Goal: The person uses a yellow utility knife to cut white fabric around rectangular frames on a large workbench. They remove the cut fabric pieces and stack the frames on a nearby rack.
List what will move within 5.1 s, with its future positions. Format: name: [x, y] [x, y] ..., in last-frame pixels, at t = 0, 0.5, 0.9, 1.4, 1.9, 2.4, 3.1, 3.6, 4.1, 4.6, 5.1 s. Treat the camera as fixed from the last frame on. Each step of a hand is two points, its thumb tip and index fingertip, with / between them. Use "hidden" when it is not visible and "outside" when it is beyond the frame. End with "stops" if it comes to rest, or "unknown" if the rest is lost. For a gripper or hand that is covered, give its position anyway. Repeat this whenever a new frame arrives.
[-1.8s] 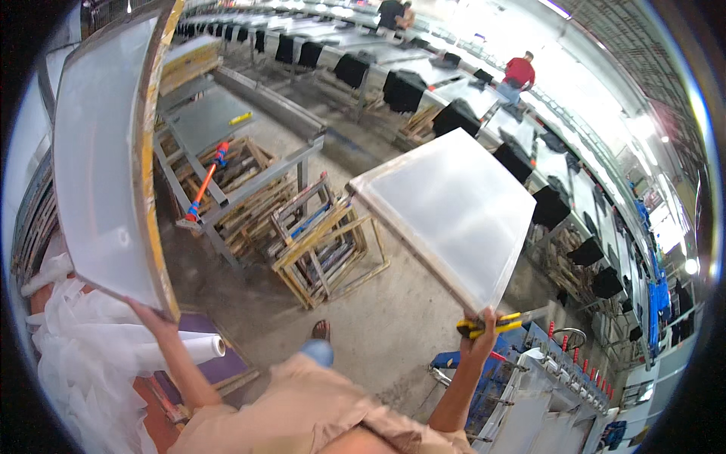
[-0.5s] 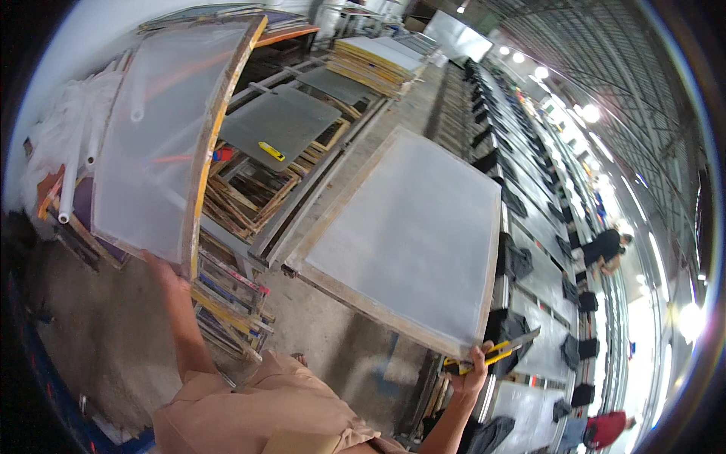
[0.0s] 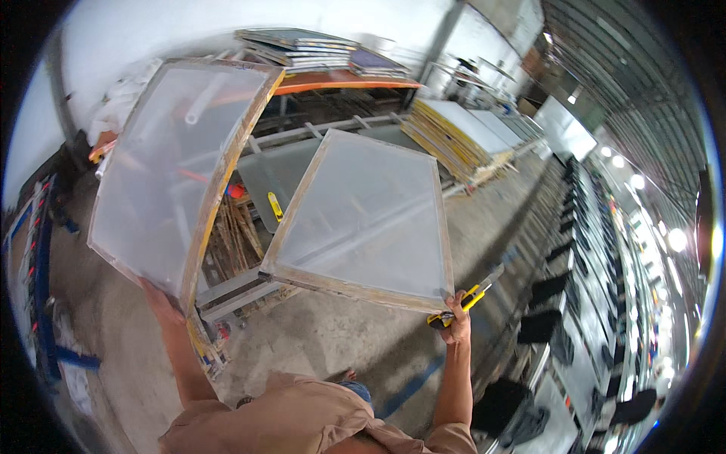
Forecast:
yellow utility knife: [465, 302] [422, 201] [402, 193] [405, 186] [386, 171] [378, 173] [372, 190] [226, 426] outside hidden hidden
yellow-edged mesh screen frame: [176, 176] [179, 214] [240, 205] [321, 184] [319, 196] [321, 192] [314, 167] [314, 167] hidden hidden hidden
wooden mesh screen frame: [365, 218] [333, 182] [326, 182] [376, 192] hidden hidden hidden hidden hidden hidden hidden
left hand: [140, 277]/[149, 269] [204, 322]/[203, 318] [276, 296]/[268, 308] [354, 232]/[347, 238] [392, 236]/[383, 231] [296, 236]/[291, 243] [338, 275]/[331, 274] [235, 421]/[239, 417] outside unknown
right hand: [448, 299]/[457, 298] [413, 205]/[414, 201] [393, 202]/[398, 200] [399, 196]/[401, 199] [380, 183]/[381, 182] [373, 186]/[373, 181] [367, 203]/[359, 204] [234, 415]/[228, 415] [143, 422]/[138, 416] [98, 350]/[102, 341] [49, 259]/[53, 255]

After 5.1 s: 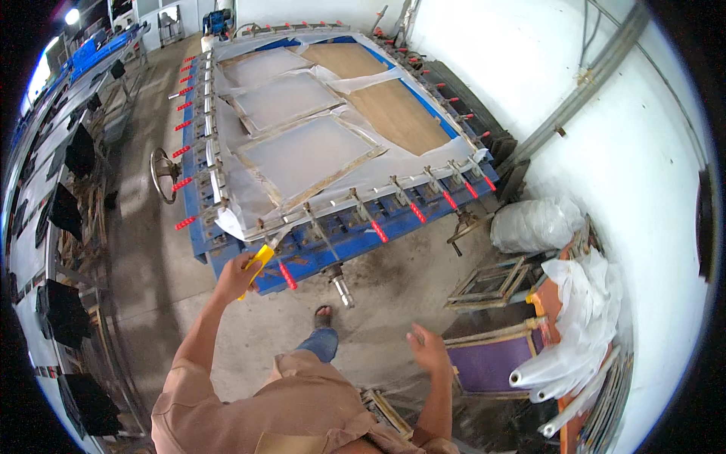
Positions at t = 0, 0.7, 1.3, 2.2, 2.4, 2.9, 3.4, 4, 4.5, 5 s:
yellow utility knife: [260, 260] [339, 168] [362, 161] [315, 184] [337, 152] [347, 145] [345, 144] [326, 123] [326, 151] [285, 165]
white fabric scrap with thin tail: [369, 127] [369, 127] [369, 127] [369, 127] [358, 125] [353, 121] [353, 121] [355, 123] [361, 130] [361, 130]
left hand: [259, 263]/[261, 260] [339, 169]/[334, 170] [361, 161]/[353, 163] [316, 186]/[312, 188] [336, 155]/[333, 152] [344, 152]/[346, 145] [343, 150]/[343, 144] [325, 127]/[325, 122] [333, 157]/[322, 152] [233, 171]/[231, 169]
right hand: [410, 337]/[416, 327] [383, 170]/[382, 168] [378, 172]/[379, 173] [391, 173]/[391, 171] [375, 160]/[378, 149] [362, 146]/[365, 147] [362, 139]/[365, 141] [378, 134]/[380, 135] [343, 164]/[338, 170] [283, 160]/[282, 166]

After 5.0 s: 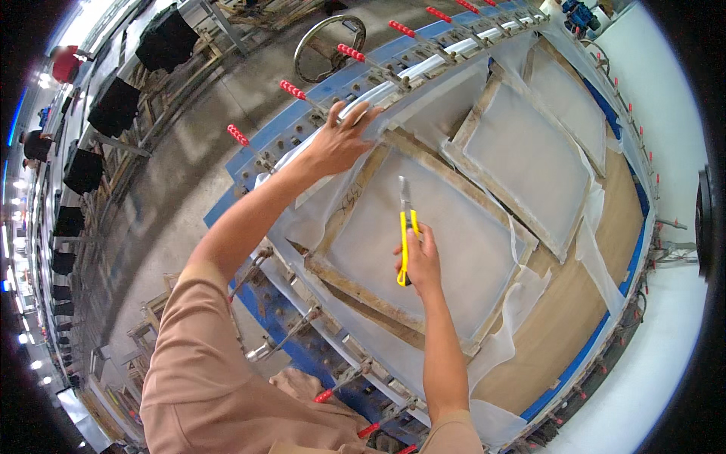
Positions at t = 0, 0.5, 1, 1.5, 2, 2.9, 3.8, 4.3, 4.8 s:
yellow utility knife: [406, 236] [383, 190] [319, 275] [327, 278] [317, 280] [483, 345] [500, 359] [445, 387] [211, 288]
wooden mesh screen frame with writing: [414, 241] [414, 241] [414, 241] [419, 247] [422, 254] [434, 260] [458, 258] [193, 386] [55, 327]
left hand: [359, 154]/[363, 149] [381, 141]/[380, 140] [381, 137]/[382, 138] [333, 224]/[331, 221] [327, 217]/[330, 212] [357, 231]/[349, 220] [352, 242]/[328, 245] [139, 386]/[151, 381] [97, 382]/[109, 378]
right hand: [410, 231]/[406, 229] [381, 182]/[382, 179] [321, 282]/[325, 272] [328, 285]/[329, 270] [319, 289]/[318, 272] [479, 346]/[488, 346] [507, 357]/[498, 352] [457, 389]/[445, 365] [191, 288]/[196, 248]

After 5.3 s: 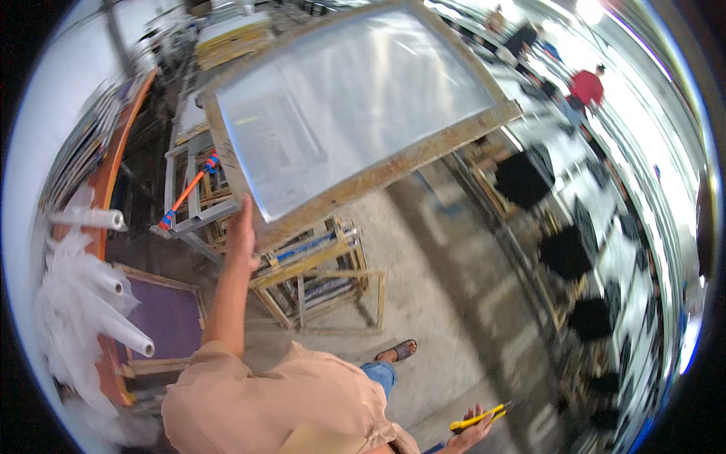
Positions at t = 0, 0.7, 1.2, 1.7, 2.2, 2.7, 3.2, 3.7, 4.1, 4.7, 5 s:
yellow utility knife: [480, 418] [493, 159] [413, 86] [339, 45] [289, 50] [266, 51] [267, 54] [257, 60] [346, 138] [521, 244] [575, 302]
wooden mesh screen frame with writing: [352, 113] [282, 90] [226, 95] [221, 118] [233, 108] [231, 113] [221, 111] [221, 111] [221, 111] hidden hidden
left hand: [245, 196]/[255, 204] [288, 131]/[281, 152] [263, 98]/[265, 108] [271, 90]/[267, 100] [272, 74]/[270, 82] [262, 80]/[265, 87] [295, 72]/[301, 80] [374, 104]/[380, 110] [372, 130]/[368, 144] [517, 243]/[513, 247] [574, 301]/[571, 306]
right hand: [493, 413]/[491, 409] [492, 157]/[491, 161] [409, 84]/[410, 85] [338, 47]/[338, 47] [291, 52]/[291, 52] [270, 51]/[270, 52] [269, 52]/[266, 58] [253, 58]/[249, 62] [347, 131]/[347, 141] [479, 253]/[474, 270] [482, 314]/[471, 327]

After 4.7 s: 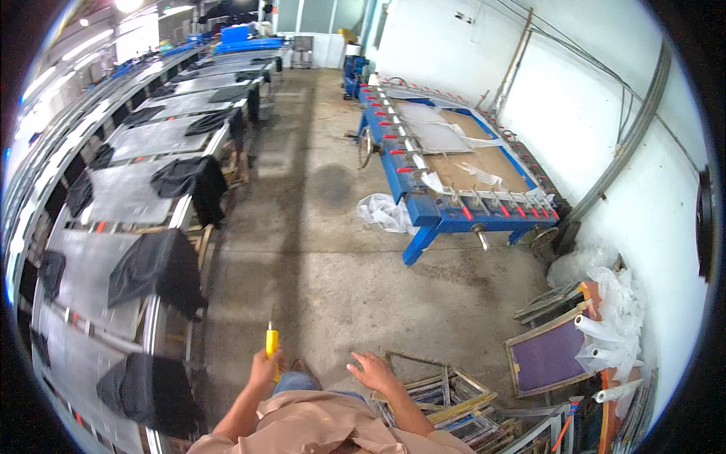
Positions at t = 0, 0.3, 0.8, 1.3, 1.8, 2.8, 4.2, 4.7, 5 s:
yellow utility knife: [272, 345] [260, 233] [260, 167] [300, 105] [359, 95] [432, 142] [422, 117] [405, 116] [414, 130]
left hand: [281, 350]/[282, 350] [263, 234]/[265, 234] [262, 165]/[263, 169] [301, 103]/[302, 107] [360, 94]/[360, 98] [432, 140]/[434, 145] [421, 115]/[422, 119] [404, 114]/[406, 117] [411, 127]/[413, 131]
right hand: [348, 367]/[354, 353] [355, 310]/[364, 305] [341, 171]/[347, 173] [348, 144]/[352, 148] [385, 126]/[387, 131] [443, 165]/[442, 169] [403, 139]/[403, 143] [409, 141]/[410, 146] [403, 152]/[403, 158]

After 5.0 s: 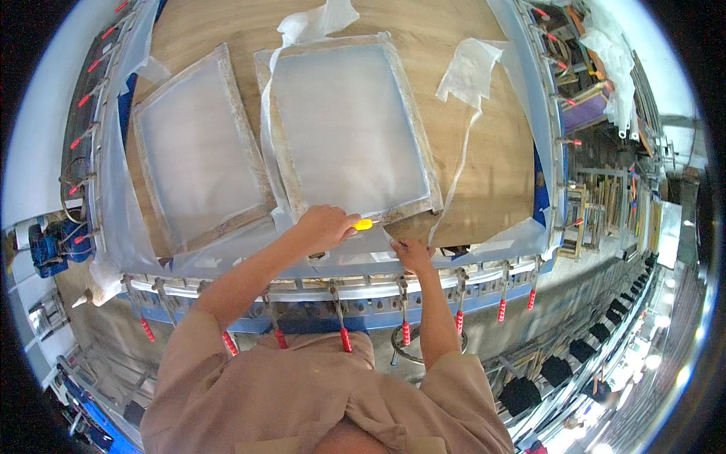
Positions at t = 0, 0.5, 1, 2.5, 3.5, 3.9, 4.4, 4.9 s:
yellow utility knife: [362, 225] [361, 222] [360, 218] [309, 54] [337, 214] [329, 246] [322, 232] [314, 231]
long white fabric strip: [315, 23] [315, 23] [315, 23] [306, 13] [265, 48] [264, 43] [262, 40] [251, 44]
left hand: [353, 234]/[351, 221] [363, 230]/[360, 227] [349, 250]/[347, 221] [298, 24]/[290, 26] [279, 189]/[272, 191] [287, 212]/[291, 202] [281, 161]/[275, 158] [279, 154]/[274, 154]
right hand: [393, 242]/[400, 238] [402, 244]/[406, 241] [360, 226]/[348, 226] [318, 63]/[315, 51] [345, 217]/[346, 207] [336, 254]/[337, 240] [325, 239]/[328, 223] [319, 246]/[325, 236]

